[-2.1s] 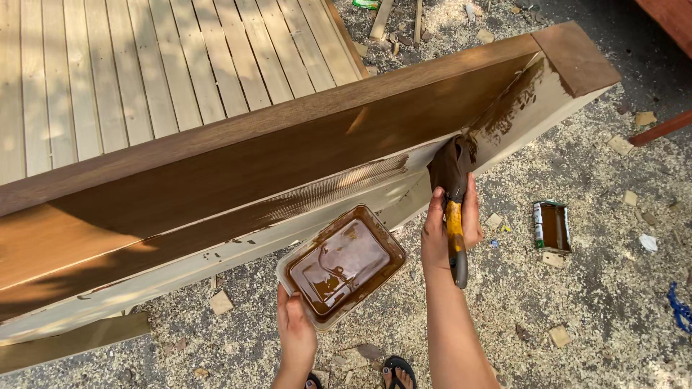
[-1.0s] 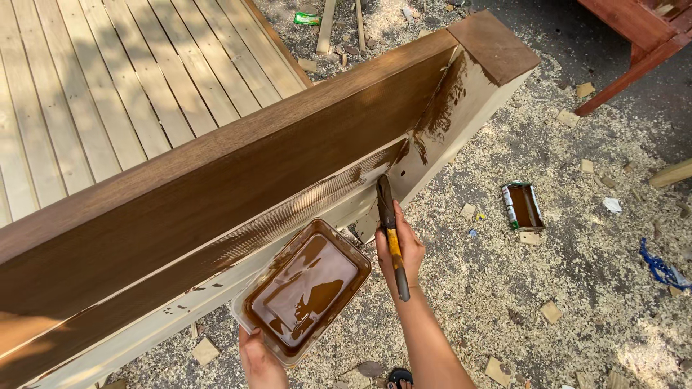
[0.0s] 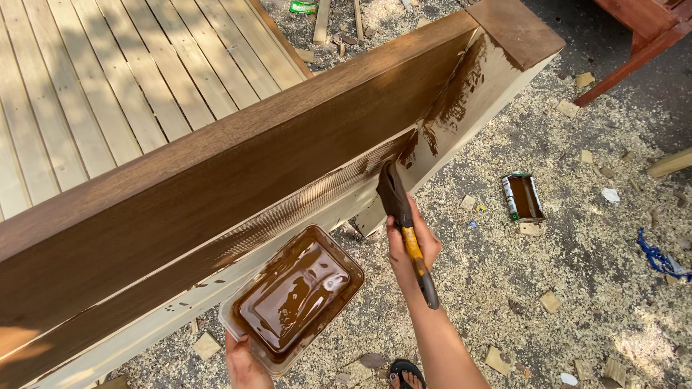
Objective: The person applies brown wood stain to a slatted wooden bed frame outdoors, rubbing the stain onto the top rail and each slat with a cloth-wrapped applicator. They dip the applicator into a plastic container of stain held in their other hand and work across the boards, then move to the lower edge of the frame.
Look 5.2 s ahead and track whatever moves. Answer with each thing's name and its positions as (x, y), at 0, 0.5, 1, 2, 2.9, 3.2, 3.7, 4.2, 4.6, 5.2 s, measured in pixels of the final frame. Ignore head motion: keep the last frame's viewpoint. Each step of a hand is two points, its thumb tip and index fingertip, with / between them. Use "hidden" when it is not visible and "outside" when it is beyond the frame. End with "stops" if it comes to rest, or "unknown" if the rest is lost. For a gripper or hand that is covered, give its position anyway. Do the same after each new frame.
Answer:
clear plastic stain container: (293, 297) (311, 286) (323, 269) (316, 273) (319, 273) (321, 274) (339, 257) (361, 242) (359, 232) (351, 229)
cloth-wrapped brush with yellow handle: (407, 231) (404, 256) (382, 229) (435, 206) (411, 208) (428, 210) (429, 216) (428, 204) (426, 204) (399, 203)
left hand: (235, 332)/(245, 307) (262, 328)/(271, 295) (280, 298)/(290, 276) (262, 310)/(276, 283) (275, 319)/(278, 289) (273, 312)/(285, 296) (297, 292)/(303, 275) (323, 274)/(316, 256) (325, 261)/(322, 247) (316, 252)/(307, 249)
right hand: (391, 215)/(404, 189) (375, 263)/(381, 248) (358, 216)/(378, 200) (411, 192)/(412, 192) (398, 190)/(401, 190) (407, 192)/(408, 192) (407, 214)/(414, 206) (405, 191)/(406, 192) (406, 185)/(408, 181) (388, 185)/(400, 177)

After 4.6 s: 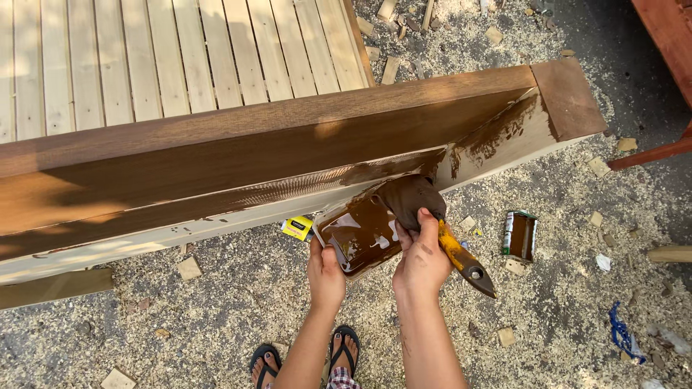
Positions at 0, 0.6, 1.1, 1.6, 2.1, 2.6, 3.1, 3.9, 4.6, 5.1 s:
clear plastic stain container: (365, 227) (358, 221) (358, 220) (358, 221) (357, 221) (348, 225) (343, 223) (351, 218) (361, 215) (362, 214)
cloth-wrapped brush with yellow handle: (437, 227) (413, 219) (436, 224) (449, 221) (449, 219) (389, 223) (397, 227) (420, 215) (439, 211) (447, 206)
left hand: (326, 243)/(326, 228) (320, 231)/(312, 224) (318, 232)/(318, 221) (317, 232)/(321, 224) (314, 232)/(318, 224) (312, 231)/(315, 222) (309, 227)/(312, 221) (310, 221)/(317, 215) (319, 219)/(326, 215) (318, 218)/(320, 210)
right hand: (426, 203)/(428, 199) (409, 200)/(422, 194) (422, 206)/(429, 202) (433, 204)/(431, 200) (433, 204)/(434, 200) (385, 207)/(397, 203) (387, 213)/(396, 208) (401, 201)/(403, 200) (425, 195)/(438, 182) (428, 193)/(443, 178)

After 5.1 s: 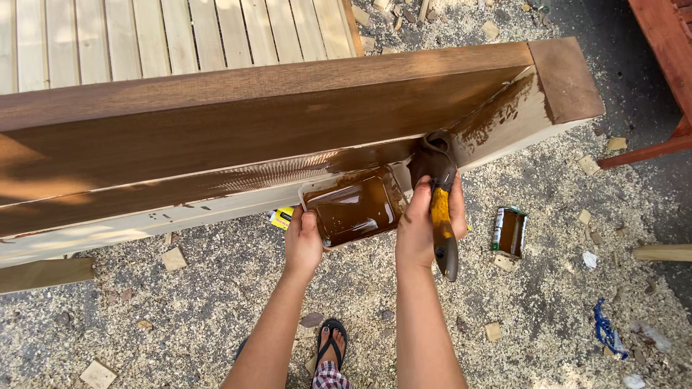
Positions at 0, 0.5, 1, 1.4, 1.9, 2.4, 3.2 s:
clear plastic stain container: (353, 206) (331, 210) (308, 212) (301, 211) (306, 211) (306, 209) (294, 217)
cloth-wrapped brush with yellow handle: (439, 199) (373, 212) (366, 204) (353, 218) (364, 204) (353, 205) (353, 234)
left hand: (308, 209)/(310, 201) (293, 209)/(297, 206) (264, 214)/(259, 215) (256, 213)/(268, 208) (261, 214)/(271, 212) (262, 211)/(272, 210) (250, 216)/(258, 212)
right hand: (420, 185)/(436, 170) (360, 197)/(366, 189) (349, 186)/(354, 186) (337, 198)/(337, 195) (352, 186)/(350, 189) (337, 187)/(335, 189) (341, 222)/(340, 219)

